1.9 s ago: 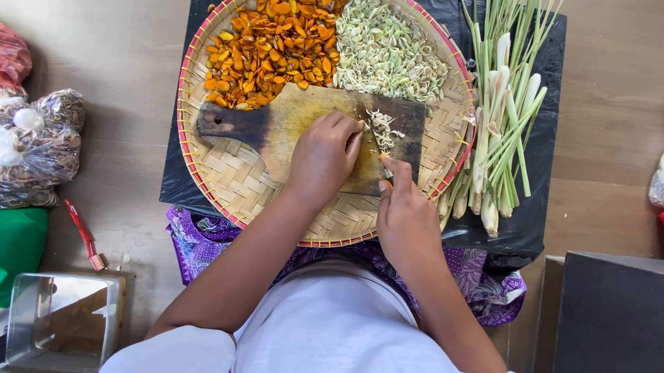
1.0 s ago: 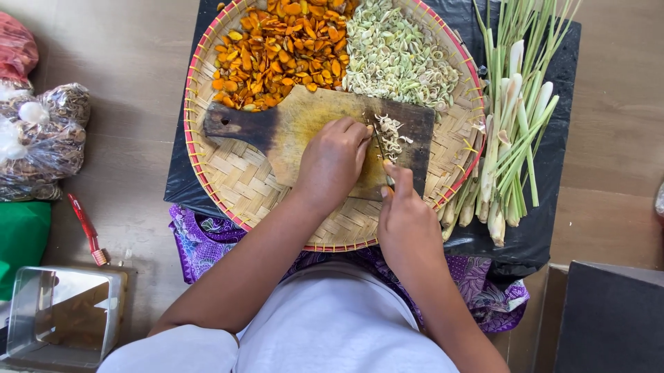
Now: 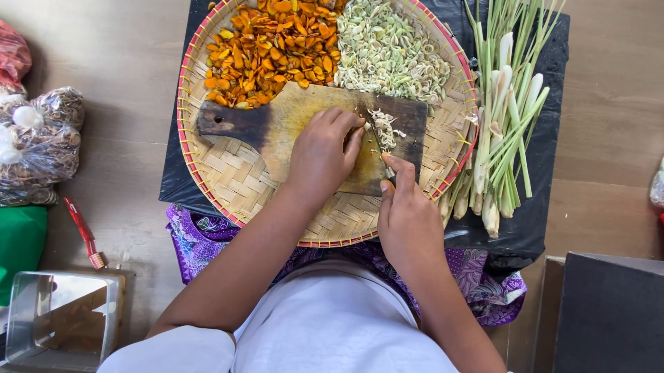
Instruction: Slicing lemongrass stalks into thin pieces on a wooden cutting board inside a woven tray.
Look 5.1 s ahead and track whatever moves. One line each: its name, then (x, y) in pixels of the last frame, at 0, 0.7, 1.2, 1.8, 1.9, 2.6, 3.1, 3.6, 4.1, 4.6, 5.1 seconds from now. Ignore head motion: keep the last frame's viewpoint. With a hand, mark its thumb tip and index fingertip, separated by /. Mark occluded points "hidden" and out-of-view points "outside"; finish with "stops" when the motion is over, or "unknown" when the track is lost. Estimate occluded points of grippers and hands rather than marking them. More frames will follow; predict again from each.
right hand: (390, 186)/(388, 161) (388, 189)/(388, 164) (385, 184)/(383, 163) (392, 185)/(390, 162) (388, 181)/(386, 158) (384, 189)/(382, 169) (386, 179)/(384, 156) (380, 175)/(378, 154) (381, 188)/(381, 168) (383, 193)/(380, 172) (383, 186)/(383, 163)

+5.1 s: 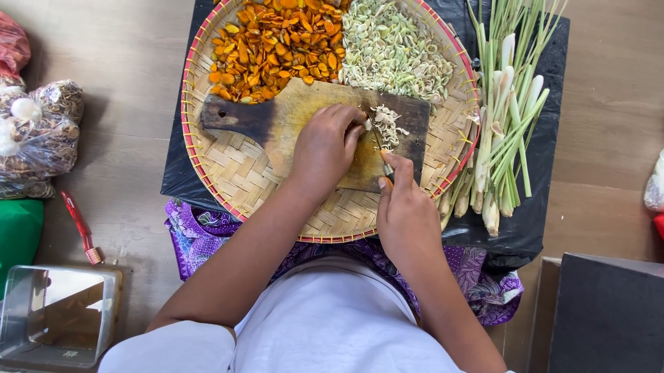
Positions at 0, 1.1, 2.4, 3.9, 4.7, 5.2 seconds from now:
small knife with dark blade and wooden handle: (387, 169) (395, 168) (386, 172) (380, 148) (385, 164) (379, 156)
right hand: (387, 183)/(387, 160) (398, 179)/(394, 161) (385, 186)/(384, 168) (382, 159)/(380, 140) (389, 175)/(386, 155) (380, 169)/(379, 150)

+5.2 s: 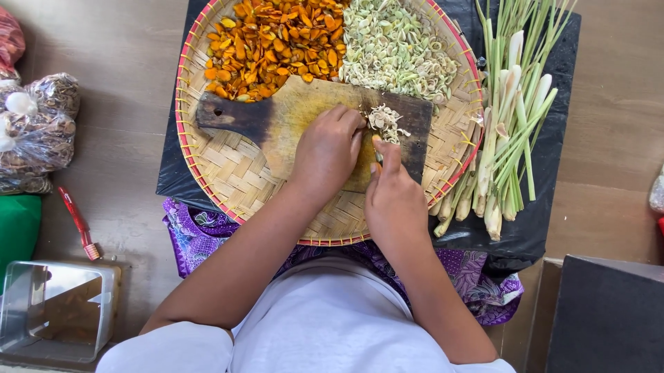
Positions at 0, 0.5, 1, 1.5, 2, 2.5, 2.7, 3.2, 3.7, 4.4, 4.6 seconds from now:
small knife with dark blade and wooden handle: (379, 155) (385, 173) (388, 175) (387, 164) (380, 160) (387, 169) (386, 157) (389, 150) (404, 172) (421, 132) (423, 113)
small heap of thin lemongrass slices: (386, 121) (386, 121) (386, 121) (386, 121) (386, 121) (386, 121) (386, 121) (386, 121) (386, 121) (390, 111) (387, 100)
left hand: (356, 130)/(360, 127) (362, 127)/(358, 126) (359, 128)/(359, 121) (359, 131)/(361, 123) (356, 129)/(359, 127) (359, 130)/(359, 129) (359, 131)/(360, 128) (360, 133)/(359, 129) (359, 128)/(359, 111) (363, 136)/(370, 123) (365, 136)/(372, 122)
right hand: (380, 169)/(379, 149) (385, 186)/(384, 169) (389, 190)/(385, 170) (390, 178)/(386, 156) (380, 170)/(378, 150) (389, 183)/(385, 165) (388, 171)/(384, 152) (393, 163)/(389, 141) (407, 184)/(401, 166) (437, 131)/(423, 126) (436, 111)/(421, 107)

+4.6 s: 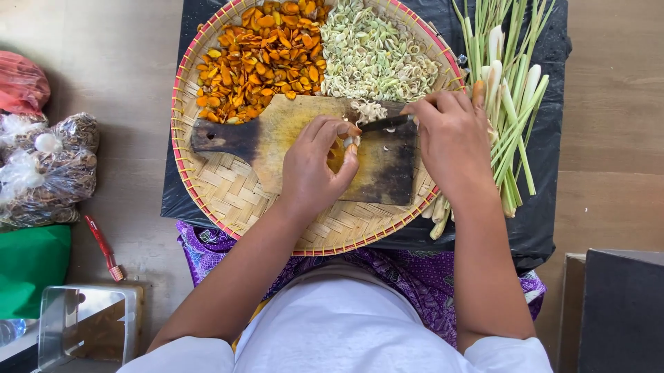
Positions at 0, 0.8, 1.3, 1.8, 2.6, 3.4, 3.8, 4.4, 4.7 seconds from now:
small knife with dark blade and wooden handle: (412, 118) (381, 182) (380, 171) stops
small heap of thin lemongrass slices: (369, 111) (372, 113) (368, 101) (369, 96) (362, 16) (369, 11) (367, 15) hidden hidden
left hand: (350, 148)/(355, 134) (347, 150)/(349, 137) (349, 130)/(343, 95) (360, 104)/(360, 89) (349, 17)/(352, 18) (357, 6)/(355, 9) (346, 2)/(356, 8) (350, 93)/(354, 65) (353, 47)/(352, 48)
right hand: (421, 116)/(406, 113) (391, 167)/(388, 164) (378, 136)/(381, 83) (374, 111)/(370, 93) (379, 26)/(366, 16) (383, 25)/(378, 15) (390, 27)/(379, 14) (381, 71)/(373, 61) (388, 54)/(386, 47)

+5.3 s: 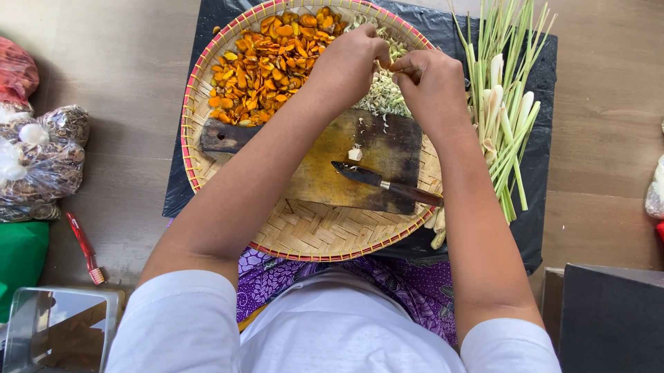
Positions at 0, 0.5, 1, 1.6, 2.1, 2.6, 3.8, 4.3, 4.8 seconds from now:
small knife with dark blade and wooden handle: (385, 184) (385, 184) (385, 184) (396, 150) (391, 139) (399, 160) (387, 181) (393, 162) (384, 177)
short pale lemongrass stalk piece: (355, 153) (355, 153) (355, 153) (351, 103) (351, 124) (346, 142) (348, 129) (353, 138) (359, 149)
left hand: (372, 61)/(381, 65) (323, 89)/(334, 84) (346, 117)/(356, 105) (345, 108)/(349, 93) (342, 129)/(345, 119) (346, 144)/(347, 135) (342, 136)/(349, 121) (348, 146)/(349, 129) (352, 156)/(357, 145)
right hand: (400, 78)/(397, 69) (397, 126)/(383, 116) (392, 132)/(375, 124) (405, 163)/(392, 142) (404, 143)/(397, 120) (393, 179)/(387, 154) (385, 194)/(373, 170) (396, 174)/(386, 148) (387, 187)/(381, 155)

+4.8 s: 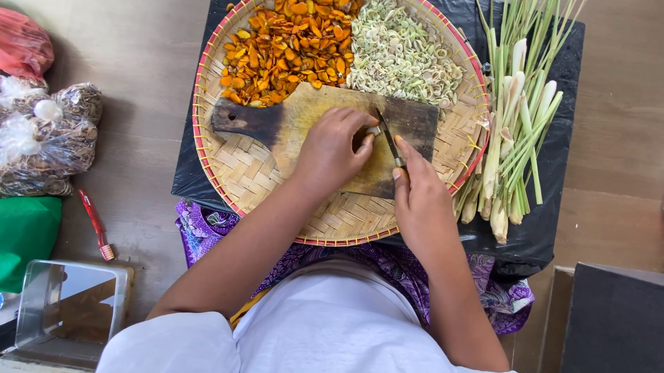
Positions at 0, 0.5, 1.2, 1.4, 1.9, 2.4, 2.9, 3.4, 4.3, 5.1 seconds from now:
small knife with dark blade and wooden handle: (398, 161) (396, 168) (389, 168) (384, 162) (388, 168) (390, 167) (395, 167) (410, 171) (395, 156) (393, 152)
right hand: (402, 170)/(397, 137) (398, 180)/(392, 149) (387, 181)/(385, 148) (385, 175)/(382, 145) (391, 182)/(389, 154) (391, 181)/(388, 152) (399, 185)/(394, 156) (413, 182)/(405, 154) (401, 164)/(397, 135) (397, 165)/(392, 137)

